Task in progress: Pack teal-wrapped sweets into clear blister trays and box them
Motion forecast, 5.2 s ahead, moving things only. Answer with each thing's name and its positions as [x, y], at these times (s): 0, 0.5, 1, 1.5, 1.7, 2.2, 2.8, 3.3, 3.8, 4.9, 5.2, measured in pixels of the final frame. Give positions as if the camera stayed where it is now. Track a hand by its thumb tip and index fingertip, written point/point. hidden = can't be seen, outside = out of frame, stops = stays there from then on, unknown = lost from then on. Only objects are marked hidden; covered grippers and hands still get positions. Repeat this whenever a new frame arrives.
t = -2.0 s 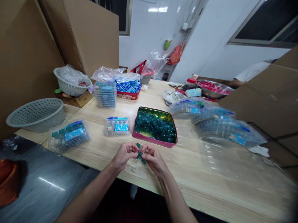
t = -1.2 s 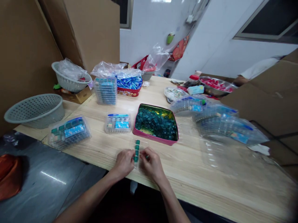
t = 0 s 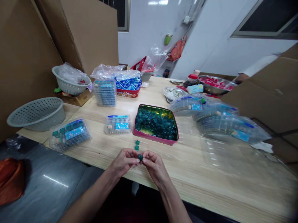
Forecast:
clear blister tray: [139, 150] [139, 150] [139, 150] [139, 150] [139, 150] [133, 161] [129, 151] [117, 122] [115, 120] hidden hidden
teal-wrapped sweet: [135, 160] [135, 160] [135, 160] [135, 160] [135, 160] [135, 160] [140, 149] [124, 119] [121, 117] hidden hidden
teal-wrapped sweet: [140, 157] [138, 158] [134, 165] [133, 166] [133, 165] [133, 171] [147, 151] [128, 119] [125, 116] hidden hidden
left hand: [141, 163]/[141, 158] [138, 162]/[136, 159] [129, 164]/[131, 169] [130, 163]/[132, 166] [130, 164]/[133, 168] [125, 162]/[132, 160] [122, 149]/[124, 140] [108, 119]/[108, 114] [106, 120]/[107, 116] unknown
right hand: [142, 160]/[144, 158] [139, 159]/[141, 158] [139, 167]/[137, 169] [137, 164]/[133, 168] [137, 163]/[134, 169] [134, 177]/[131, 172] [147, 153]/[147, 151] [128, 117]/[130, 119] [124, 116]/[127, 113] [106, 133]/[106, 131] [202, 160]/[199, 155]

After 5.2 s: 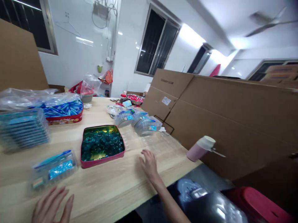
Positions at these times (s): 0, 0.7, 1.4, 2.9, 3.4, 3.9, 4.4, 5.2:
clear blister tray: hidden [120, 180] [98, 190] [96, 192] [96, 193] [96, 192] [95, 194] [101, 188]
clear blister tray: hidden [121, 181] [98, 192] [96, 195] [95, 195] [95, 195] [95, 196] [102, 193]
clear blister tray: hidden hidden [137, 155] [132, 175] [131, 175] [131, 175] [132, 175] [134, 175]
clear blister tray: hidden hidden [137, 156] [132, 177] [132, 176] [132, 176] [132, 177] [134, 177]
left hand: [70, 197]/[69, 193] [134, 205]/[135, 182] [107, 216]/[109, 207] [104, 215]/[99, 222] [102, 217]/[99, 218] [101, 216]/[97, 219] [101, 221]/outside [104, 208]/[106, 210]
right hand: [141, 158]/[139, 155] [138, 187]/[134, 189] [140, 164]/[138, 166] [136, 192]/[136, 200] [136, 193]/[135, 200] [136, 193]/[134, 199] [135, 193]/[135, 200] [138, 192]/[140, 197]

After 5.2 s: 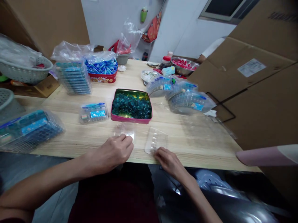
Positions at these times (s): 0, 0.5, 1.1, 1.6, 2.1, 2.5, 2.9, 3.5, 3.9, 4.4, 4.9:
clear blister tray: [125, 136] [95, 140] [91, 140] stops
clear blister tray: [156, 141] [158, 139] [153, 142] [151, 141] [151, 140] [151, 140] [151, 140] [150, 139] [148, 140] stops
clear blister tray: [156, 142] [159, 140] [155, 142] [153, 141] [154, 140] [153, 140] [153, 140] [152, 139] [152, 140] stops
left hand: [125, 149]/[127, 152] [94, 154]/[98, 157] [148, 153]/[142, 148] [146, 152]/[140, 147] [146, 152]/[140, 147] [145, 152]/[140, 147] [144, 151]/[139, 147] [143, 152]/[139, 147] [143, 152]/[139, 144] [143, 151]/[141, 144] [143, 152]/[138, 146]
right hand: [157, 154]/[156, 159] [158, 151]/[157, 153] [150, 153]/[152, 157] [148, 152]/[150, 156] [148, 152]/[149, 155] [148, 152]/[149, 155] [148, 152]/[148, 154] [147, 152]/[148, 155] [147, 152]/[148, 154] [147, 152]/[148, 155] [147, 155]/[147, 155]

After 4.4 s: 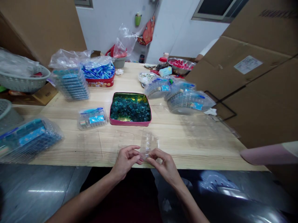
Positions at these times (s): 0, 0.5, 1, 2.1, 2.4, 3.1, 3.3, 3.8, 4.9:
clear blister tray: [148, 146] [147, 146] [130, 158] [127, 146] [128, 147] [108, 149] stops
clear blister tray: [151, 146] [149, 146] [175, 151] [128, 148] stops
left hand: [143, 157]/[141, 148] [144, 157]/[138, 151] [144, 162]/[144, 156] [132, 161]/[132, 143] [132, 163]/[132, 145] [117, 129]/[116, 129] [113, 128]/[111, 127] [110, 132]/[113, 133] [114, 128]/[116, 129]
right hand: [148, 157]/[149, 160] [148, 160]/[148, 160] [175, 147]/[173, 147] [149, 128]/[147, 124] [138, 110]/[136, 109] [116, 130]/[120, 128] [116, 127]/[118, 126] [118, 132]/[116, 131] [128, 119]/[128, 118]

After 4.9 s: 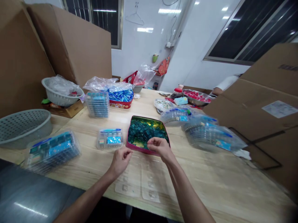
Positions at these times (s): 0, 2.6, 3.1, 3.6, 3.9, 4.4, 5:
teal-wrapped sweet: hidden hidden hidden [147, 152] [138, 163] [132, 168] [126, 184]

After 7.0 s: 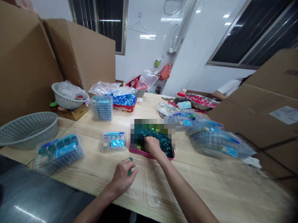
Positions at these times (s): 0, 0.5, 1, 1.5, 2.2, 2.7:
teal-wrapped sweet: hidden [141, 163] [138, 171] [134, 174] [130, 176] [129, 179]
left hand: [134, 169]/[135, 170] [135, 166]/[140, 165] [138, 174]/[137, 171] [131, 172]/[133, 175] [127, 175]/[128, 175] [124, 177]/[129, 177]
right hand: [148, 143]/[146, 144] [143, 164]/[145, 166] [139, 171]/[141, 174] [134, 174]/[137, 175] [131, 178]/[134, 174] [134, 177]/[133, 178]

